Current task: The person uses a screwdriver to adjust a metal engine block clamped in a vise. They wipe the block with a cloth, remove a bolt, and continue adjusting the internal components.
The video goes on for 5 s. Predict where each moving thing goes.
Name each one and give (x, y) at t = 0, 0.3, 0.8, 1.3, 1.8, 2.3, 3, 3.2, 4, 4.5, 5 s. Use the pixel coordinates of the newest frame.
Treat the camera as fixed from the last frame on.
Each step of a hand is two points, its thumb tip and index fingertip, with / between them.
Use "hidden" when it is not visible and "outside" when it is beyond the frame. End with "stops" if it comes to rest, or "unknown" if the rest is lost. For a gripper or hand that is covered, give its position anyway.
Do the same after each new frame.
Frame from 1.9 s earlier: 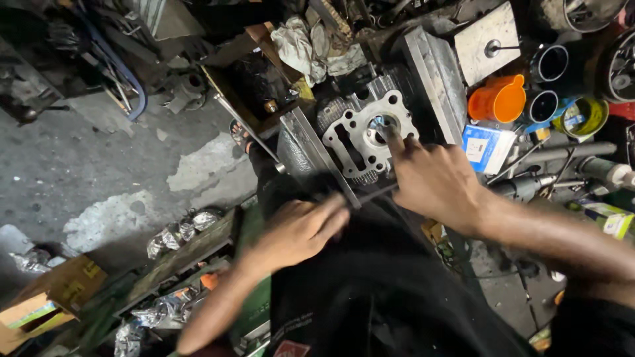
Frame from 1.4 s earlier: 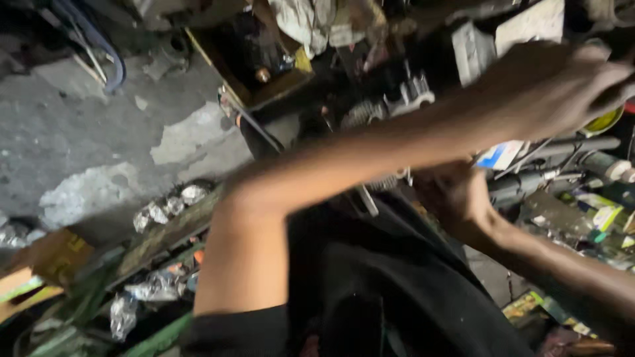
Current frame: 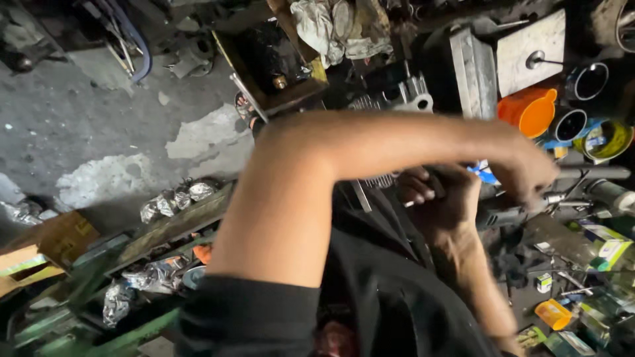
T-handle metal valve seat cutter: (435, 184) (420, 170) (405, 160) (418, 174) (411, 154) (422, 176) (399, 153) (408, 158) (402, 161) (413, 171) (423, 181)
left hand: (577, 184)/(540, 170) (434, 178)/(375, 181) (368, 211)/(386, 198) (571, 182)/(549, 166) (367, 179)/(375, 173) (541, 183)/(530, 156) (348, 188)/(351, 179) (367, 228)/(388, 212) (394, 190)/(374, 188) (440, 189)/(458, 171) (502, 150)/(458, 137)
right hand: (428, 169)/(415, 161) (495, 190)/(491, 182) (408, 188)/(410, 176) (447, 192)/(432, 183) (405, 182)/(413, 167) (423, 178)/(415, 162) (399, 180)/(406, 141) (409, 197)/(416, 156) (437, 208)/(453, 163) (390, 193)/(403, 162) (502, 199)/(467, 188)

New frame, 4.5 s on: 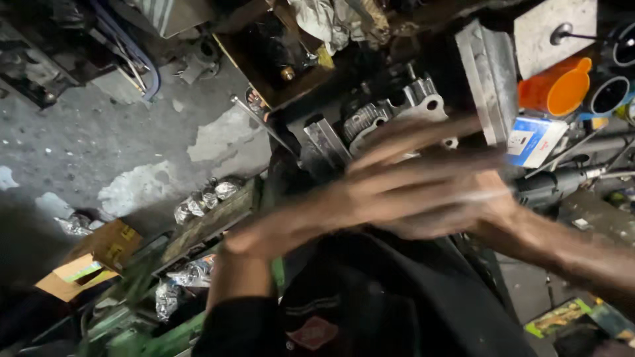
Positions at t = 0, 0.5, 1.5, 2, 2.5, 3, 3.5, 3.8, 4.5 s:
T-handle metal valve seat cutter: (431, 166) (444, 174) (447, 174) (420, 158) (438, 182) (421, 159) (431, 172) (436, 177) (572, 196)
left hand: (460, 188)/(481, 165) (532, 134)/(481, 121) (583, 170)/(557, 155) (376, 178)/(372, 171) (570, 153)/(567, 142) (429, 191)/(400, 184) (475, 181)/(493, 160) (568, 209)/(557, 195) (283, 72)/(294, 70)
right hand: (408, 192)/(421, 155) (537, 188)/(496, 177) (457, 162)/(450, 151) (414, 183)/(427, 141) (416, 173)/(405, 171) (448, 202)/(455, 149) (409, 186)/(417, 180) (448, 164)/(422, 167) (565, 228)/(539, 207)

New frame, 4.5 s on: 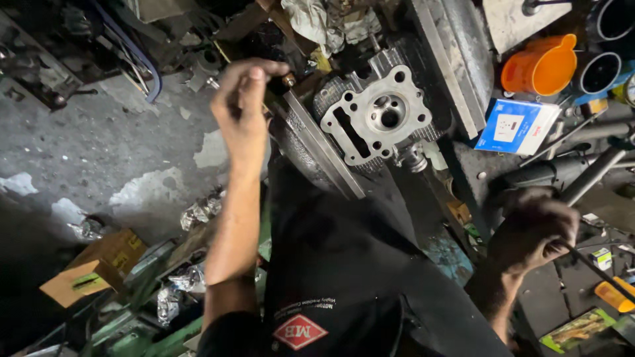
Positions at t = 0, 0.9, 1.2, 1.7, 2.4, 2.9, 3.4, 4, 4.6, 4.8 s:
T-handle metal valve seat cutter: (573, 198) hidden hidden (502, 190) (441, 165) (409, 155) (393, 134) (445, 171) (393, 140) (390, 139)
left hand: (263, 63)/(276, 62) (292, 75)/(295, 87) (286, 78)/(288, 79) (288, 82)/(285, 96) (287, 78)/(285, 77) (291, 81)/(278, 81) (389, 221)/(388, 211) (574, 162)/(569, 140) (346, 184)/(338, 190) (351, 212)/(361, 196)
right hand: (566, 233)/(539, 211) (552, 185)/(540, 192) (538, 203)/(544, 201) (491, 193)/(504, 178) (432, 164)/(434, 146) (413, 158)/(406, 135) (414, 139)/(400, 105) (422, 143)/(415, 141) (404, 170)/(402, 115) (412, 175)/(410, 162)

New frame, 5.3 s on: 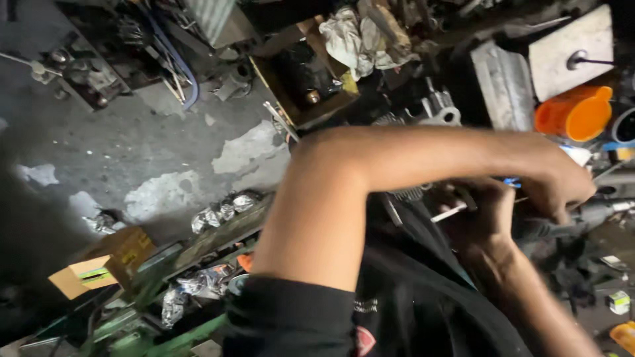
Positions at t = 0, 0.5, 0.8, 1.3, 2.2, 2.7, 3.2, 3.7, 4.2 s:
T-handle metal valve seat cutter: (464, 196) (419, 160) (426, 172) (451, 195) (432, 172) (438, 183) (425, 166) (452, 205) (428, 164)
left hand: (566, 226)/(558, 201) (370, 205)/(355, 209) (401, 234)/(417, 214) (610, 195)/(579, 182) (387, 257)/(405, 233) (620, 165)/(596, 145) (392, 205)/(389, 168) (577, 205)/(572, 182) (439, 191)/(408, 188)
right hand: (464, 178)/(451, 176) (433, 194)/(435, 146) (424, 212)/(430, 204) (454, 174)/(439, 164) (442, 197)/(434, 192) (477, 213)/(463, 206) (431, 204)/(421, 176) (444, 186)/(432, 198) (498, 207)/(500, 165)

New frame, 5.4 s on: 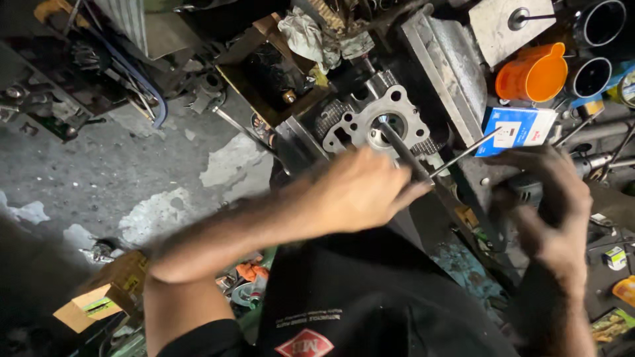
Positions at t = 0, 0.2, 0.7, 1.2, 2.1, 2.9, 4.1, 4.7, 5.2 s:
T-handle metal valve seat cutter: (407, 156) (408, 156) (436, 188) (421, 167) (433, 198) (399, 159) (391, 162) (436, 198) (394, 164)
left hand: (423, 184)/(377, 192) (362, 193)/(352, 194) (580, 165)/(585, 136) (443, 165)/(390, 159) (575, 180)/(565, 158) (359, 256)/(379, 220) (349, 221)/(346, 194) (566, 176)/(557, 165) (370, 215)/(352, 215)
right hand: (495, 200)/(499, 170) (423, 190)/(428, 171) (419, 177)/(410, 186) (518, 185)/(508, 168) (462, 179)/(436, 165) (405, 177)/(397, 133) (390, 200)/(416, 145) (431, 173)/(419, 179) (420, 203)/(418, 151)

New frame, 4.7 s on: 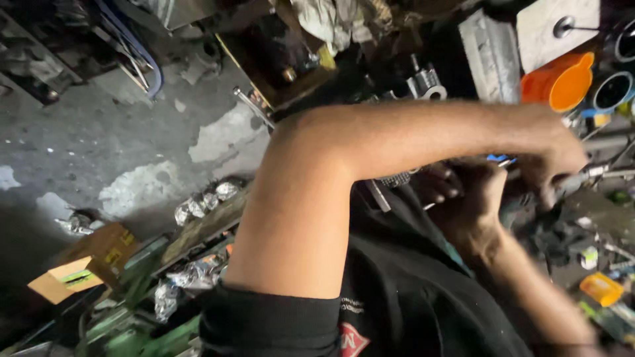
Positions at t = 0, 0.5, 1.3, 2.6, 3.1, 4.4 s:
T-handle metal valve seat cutter: (449, 186) (423, 147) (449, 179) (437, 163) (574, 214) (549, 160)
left hand: (575, 172)/(566, 161) (394, 198)/(371, 198) (605, 157)/(588, 151) (583, 206)/(598, 180) (323, 87)/(324, 82) (324, 130)/(321, 122)
right hand: (454, 160)/(441, 165) (444, 189)/(451, 135) (457, 164)/(441, 164) (469, 164)/(439, 167) (536, 257)/(522, 240) (581, 169)/(560, 180)

